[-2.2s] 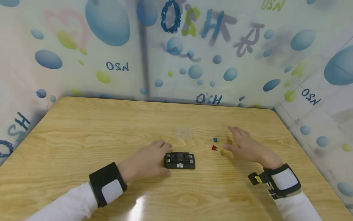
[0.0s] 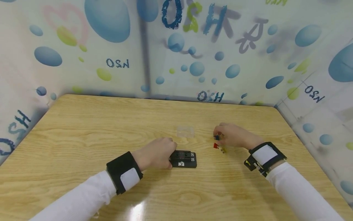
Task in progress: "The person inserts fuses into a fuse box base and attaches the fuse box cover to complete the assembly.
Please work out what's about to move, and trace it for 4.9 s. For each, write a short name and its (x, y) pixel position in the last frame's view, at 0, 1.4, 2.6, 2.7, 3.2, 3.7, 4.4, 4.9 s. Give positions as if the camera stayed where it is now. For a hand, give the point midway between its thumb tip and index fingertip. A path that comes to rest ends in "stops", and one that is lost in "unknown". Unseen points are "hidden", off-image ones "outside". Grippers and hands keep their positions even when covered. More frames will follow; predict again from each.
blue blade fuse: (217, 138) (218, 138) (217, 135) (217, 134) (216, 131) (219, 126) (214, 115) (204, 122)
right hand: (213, 140) (215, 138) (214, 133) (214, 132) (214, 130) (215, 124) (210, 115) (199, 122)

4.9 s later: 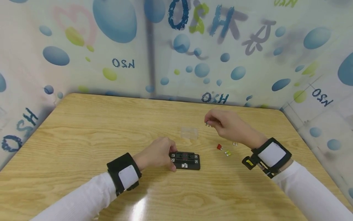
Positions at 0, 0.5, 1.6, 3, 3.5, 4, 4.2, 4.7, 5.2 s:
blue blade fuse: (208, 124) (196, 131) hidden hidden hidden hidden hidden hidden hidden
right hand: (204, 123) (192, 131) (181, 153) (174, 154) (177, 153) stops

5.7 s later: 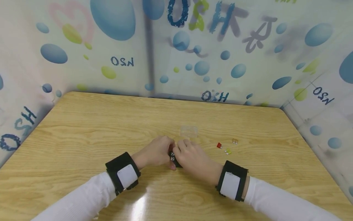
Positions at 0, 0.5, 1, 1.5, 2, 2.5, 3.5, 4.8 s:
right hand: (174, 153) (179, 153) (178, 156) (177, 155) (179, 146) (191, 134) (211, 137) (214, 148)

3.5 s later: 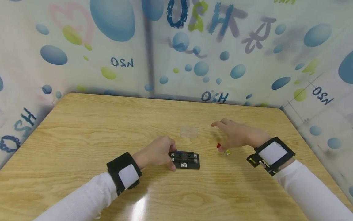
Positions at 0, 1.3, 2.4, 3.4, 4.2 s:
right hand: (211, 137) (214, 148) (214, 148) (212, 148) (215, 140)

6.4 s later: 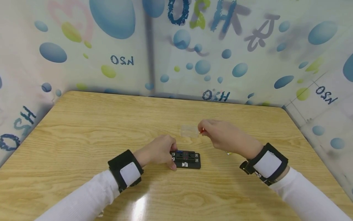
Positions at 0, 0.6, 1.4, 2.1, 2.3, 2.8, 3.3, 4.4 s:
red blade fuse: (202, 132) (194, 138) (191, 149) (191, 151) (191, 151) (192, 150) hidden hidden
right hand: (199, 133) (192, 140) (187, 152) (186, 153) (187, 153) (187, 153) (189, 153) (190, 154)

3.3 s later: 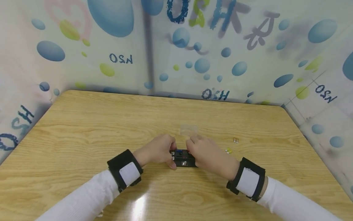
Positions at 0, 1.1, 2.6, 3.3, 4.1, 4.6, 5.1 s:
right hand: (189, 153) (190, 153) (185, 153) (190, 155) (199, 140) (216, 125) (224, 121)

